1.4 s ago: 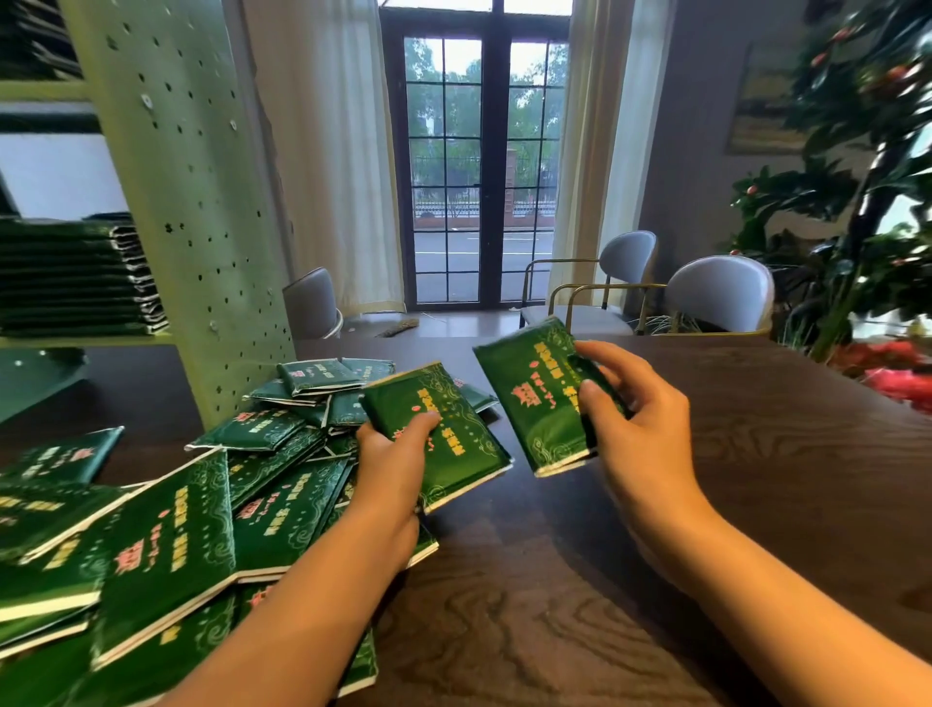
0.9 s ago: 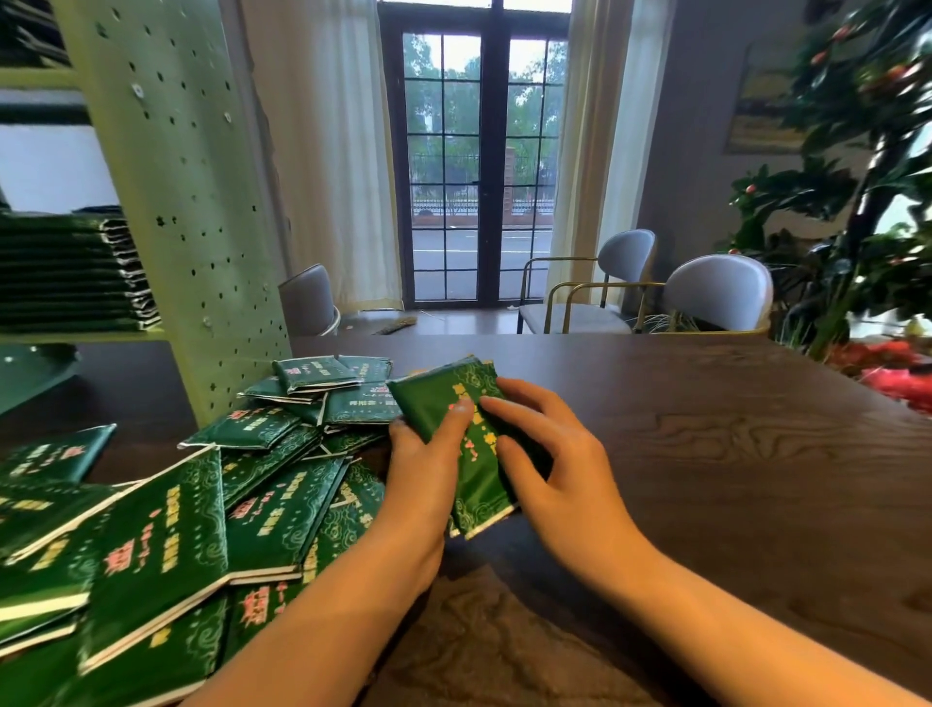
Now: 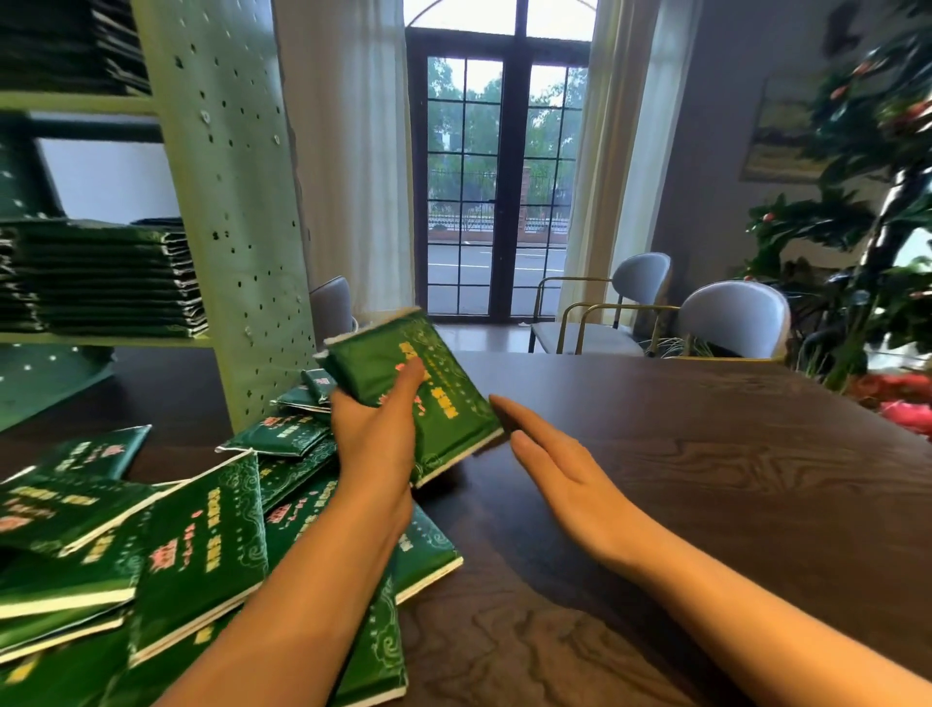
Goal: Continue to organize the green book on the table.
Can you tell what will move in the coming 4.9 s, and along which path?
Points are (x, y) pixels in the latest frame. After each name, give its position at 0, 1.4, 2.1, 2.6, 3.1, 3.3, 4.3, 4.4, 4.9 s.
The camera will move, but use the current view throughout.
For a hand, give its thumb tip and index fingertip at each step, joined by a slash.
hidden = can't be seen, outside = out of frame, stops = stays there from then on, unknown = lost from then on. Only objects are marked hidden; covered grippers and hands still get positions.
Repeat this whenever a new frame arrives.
stack of green booklets: (415, 394) (308, 397) (421, 419) (427, 432) (470, 432) (465, 430) (456, 427) (459, 429) (469, 447)
green booklet: hidden (421, 441) (525, 425) (509, 421) (476, 426) hidden hidden hidden hidden
green booklet: hidden (596, 555) (596, 555) (596, 555) (596, 555) (596, 555) (614, 436) (615, 421) (532, 446)
left hand: (425, 364)/(396, 362) (308, 368)/(260, 392) (422, 390)/(401, 395) (454, 388)/(427, 391) (479, 400)/(452, 396) (469, 396)/(448, 394) (460, 392)/(436, 389) (466, 395)/(437, 389) (498, 376)/(464, 391)
right hand: (508, 436)/(488, 392) (401, 424)/(402, 406) (523, 430)/(540, 370) (522, 420)/(506, 405) (519, 398)/(498, 372) (539, 440)/(543, 442) (575, 414)/(576, 389) (581, 394)/(581, 369) (514, 398)/(495, 360)

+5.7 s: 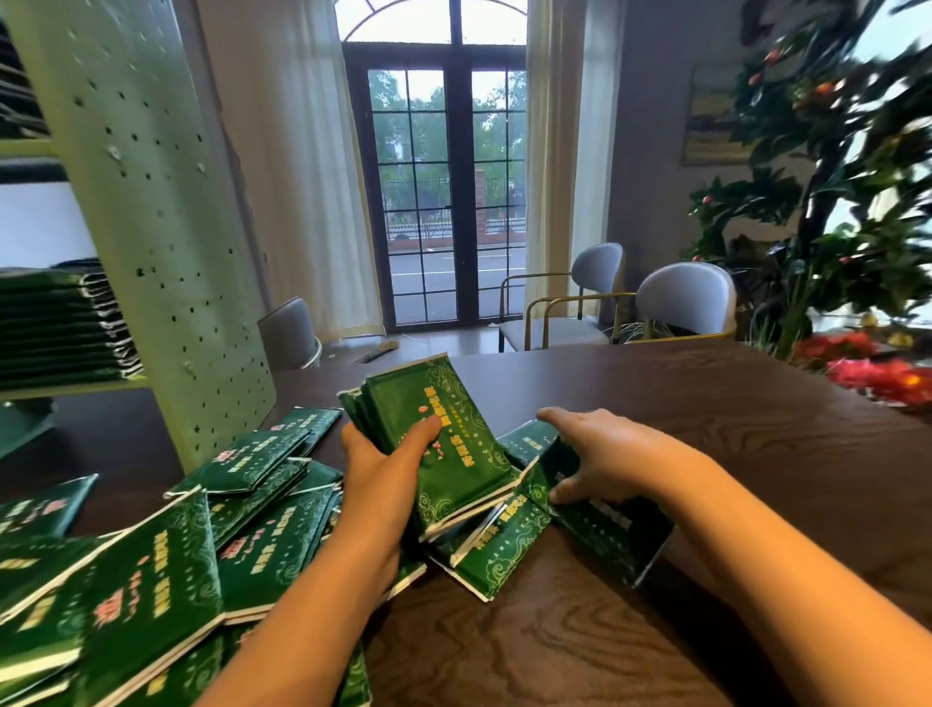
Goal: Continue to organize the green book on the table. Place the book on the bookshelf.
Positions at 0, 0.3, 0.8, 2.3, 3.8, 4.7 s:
stack of green booklets: (434, 445) (439, 448) (462, 455) (500, 633) outside outside
green booklet: (609, 513) (550, 443) (491, 459) hidden hidden hidden
left hand: (438, 416)/(398, 407) (469, 412)/(400, 402) (505, 417)/(430, 399) (554, 691)/(466, 536) outside outside
right hand: (544, 489)/(529, 400) (520, 388)/(515, 340) (493, 362)/(465, 350) (473, 609)/(478, 505) outside outside

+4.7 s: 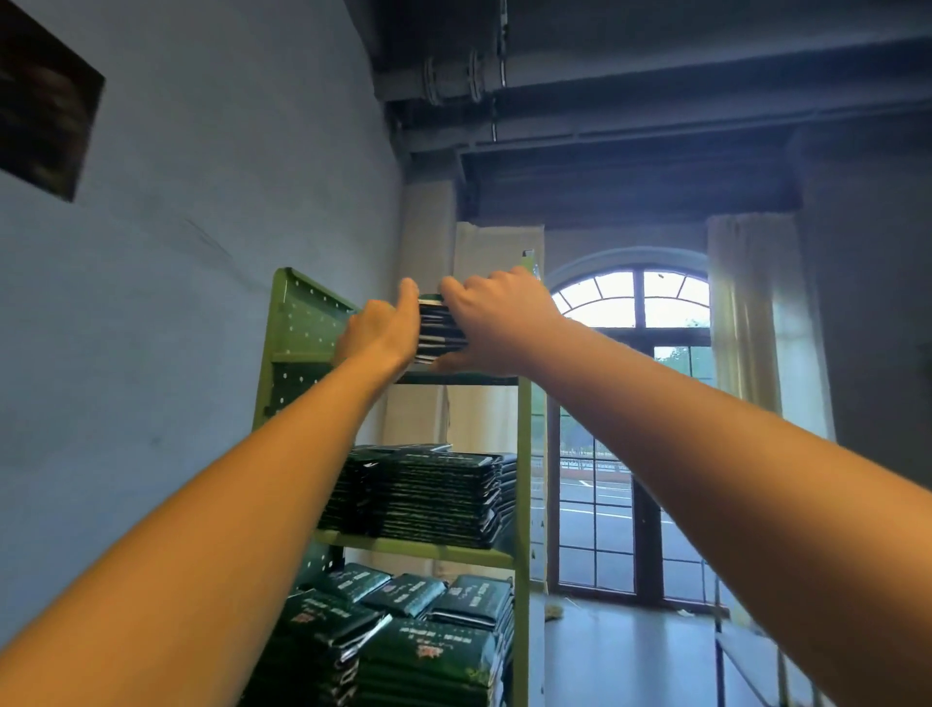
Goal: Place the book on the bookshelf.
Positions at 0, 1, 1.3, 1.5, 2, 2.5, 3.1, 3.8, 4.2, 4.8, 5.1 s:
stack of green booklets: (444, 328) (465, 326) (466, 333) (466, 333) (467, 334) (477, 332) (484, 333) (473, 337) (471, 337) (469, 341) (468, 344)
left hand: (409, 283)/(420, 333) (394, 345)/(406, 351) (395, 345)/(407, 354) (393, 344)/(407, 354) (392, 346)/(406, 351) (394, 348)/(406, 351) (393, 348)/(407, 349) (390, 341)/(407, 354) (391, 323)/(398, 357) (440, 337)/(442, 320) (439, 330)/(444, 343)
right hand: (422, 356)/(448, 293) (450, 347)/(464, 309) (418, 343)/(441, 318) (406, 344)/(445, 319) (434, 343)/(455, 345) (429, 350)/(455, 345) (455, 347)/(470, 348) (449, 347)/(464, 345) (443, 304)/(452, 301) (457, 317)/(469, 320) (448, 327)/(466, 331)

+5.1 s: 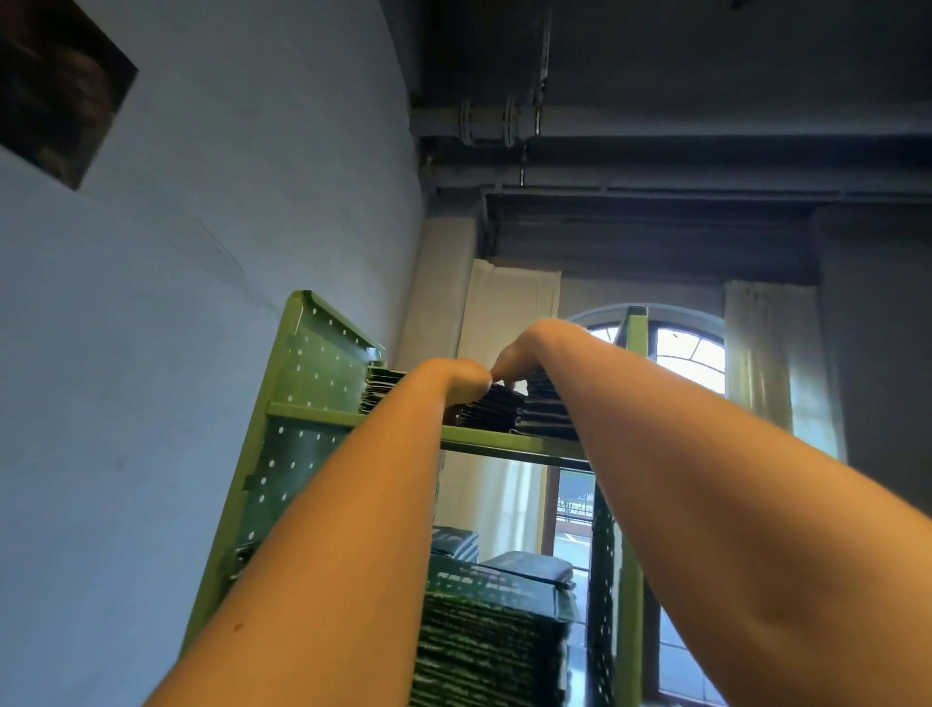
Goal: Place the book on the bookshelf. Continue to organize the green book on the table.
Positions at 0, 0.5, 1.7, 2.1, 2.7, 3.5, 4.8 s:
stack of green booklets: (517, 408) (512, 407) (565, 411) (546, 410) (552, 409) (552, 409) hidden
left hand: (481, 387)/(483, 402) (492, 333)/(472, 384) (458, 375)/(447, 394) (471, 393)/(445, 410) (475, 402)/(459, 423) outside unknown
right hand: (493, 384)/(512, 389) (472, 371)/(493, 388) (534, 426)/(532, 387) (530, 424)/(524, 387) (521, 383)/(521, 360) outside unknown

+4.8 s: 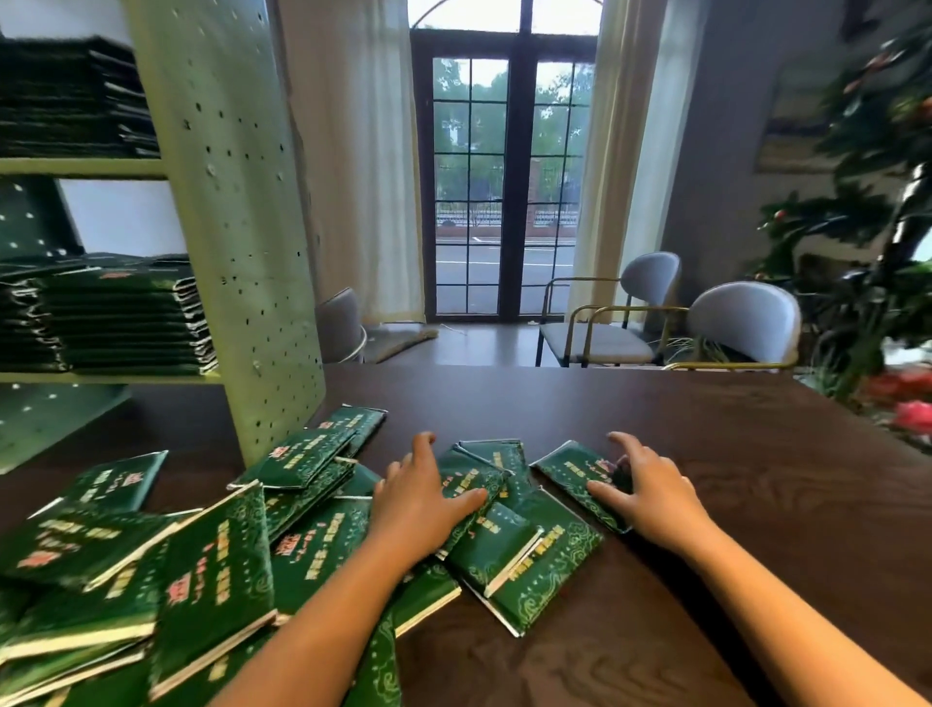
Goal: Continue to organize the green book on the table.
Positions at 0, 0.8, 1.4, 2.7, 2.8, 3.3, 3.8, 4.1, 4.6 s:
stack of green booklets: (463, 493) (487, 496) (487, 488) (432, 464) (441, 469) (482, 490) (427, 461) (440, 479) (475, 518)
green booklet: (585, 481) (607, 452) (514, 501) hidden hidden hidden hidden hidden hidden
green booklet: (492, 545) (492, 545) hidden (527, 492) (538, 470) (492, 480) hidden hidden hidden
green booklet: (539, 561) (539, 561) (539, 561) (539, 561) (539, 561) (539, 561) (519, 569) (542, 523) (547, 534)
left hand: (488, 487)/(433, 431) (463, 459)/(465, 447) (507, 454)/(523, 437) (411, 443)/(413, 437) (425, 452)/(426, 446) (474, 450)/(487, 448) (416, 432)/(419, 436) (430, 449)/(429, 437) (484, 464)/(508, 467)
right hand: (581, 481)/(606, 430) (617, 438)/(641, 378) (505, 514)/(500, 430) (562, 479)/(552, 436) (582, 459)/(572, 425) (541, 473)/(525, 453) (526, 559)/(536, 457) (557, 484)/(562, 413) (550, 468)/(552, 425)

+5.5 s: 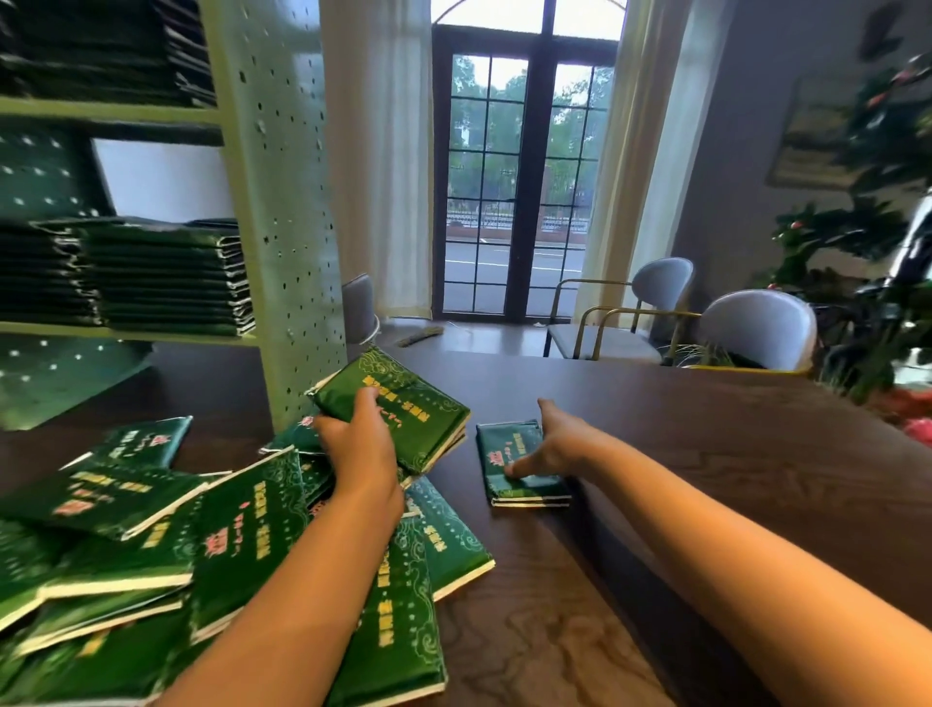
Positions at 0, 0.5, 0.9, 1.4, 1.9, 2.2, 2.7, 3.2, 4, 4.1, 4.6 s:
stack of green booklets: (393, 410) (434, 413) (374, 431) (184, 543) (131, 557) (82, 578) (154, 552) (210, 551) (204, 566) (211, 561) (178, 579)
green booklet: (521, 462) (526, 427) (484, 383) (228, 472) (113, 553) hidden hidden hidden hidden hidden hidden
green booklet: hidden hidden (363, 527) (363, 527) (314, 521) (284, 517) (249, 468) (241, 524) hidden hidden hidden
green booklet: hidden hidden hidden hidden hidden hidden hidden (310, 497) (391, 466) (351, 465) (179, 557)
left hand: (374, 388)/(354, 393) (417, 387)/(403, 395) (364, 386)/(351, 399) (182, 464)/(186, 477) (109, 505)/(146, 503) (43, 526)/(67, 516) (80, 453)/(156, 503) (194, 500)/(181, 484) (181, 519)/(167, 488) (187, 516)/(167, 490) (142, 507)/(172, 485)
right hand: (503, 470)/(539, 399) (520, 440)/(538, 361) (508, 382)/(510, 304) (256, 467)/(269, 371) (160, 529)/(170, 441) (242, 534)/(301, 460) (232, 475)/(241, 400) (269, 503)/(274, 458) (397, 496)/(388, 450) (369, 495)/(364, 450) (198, 653)/(193, 554)

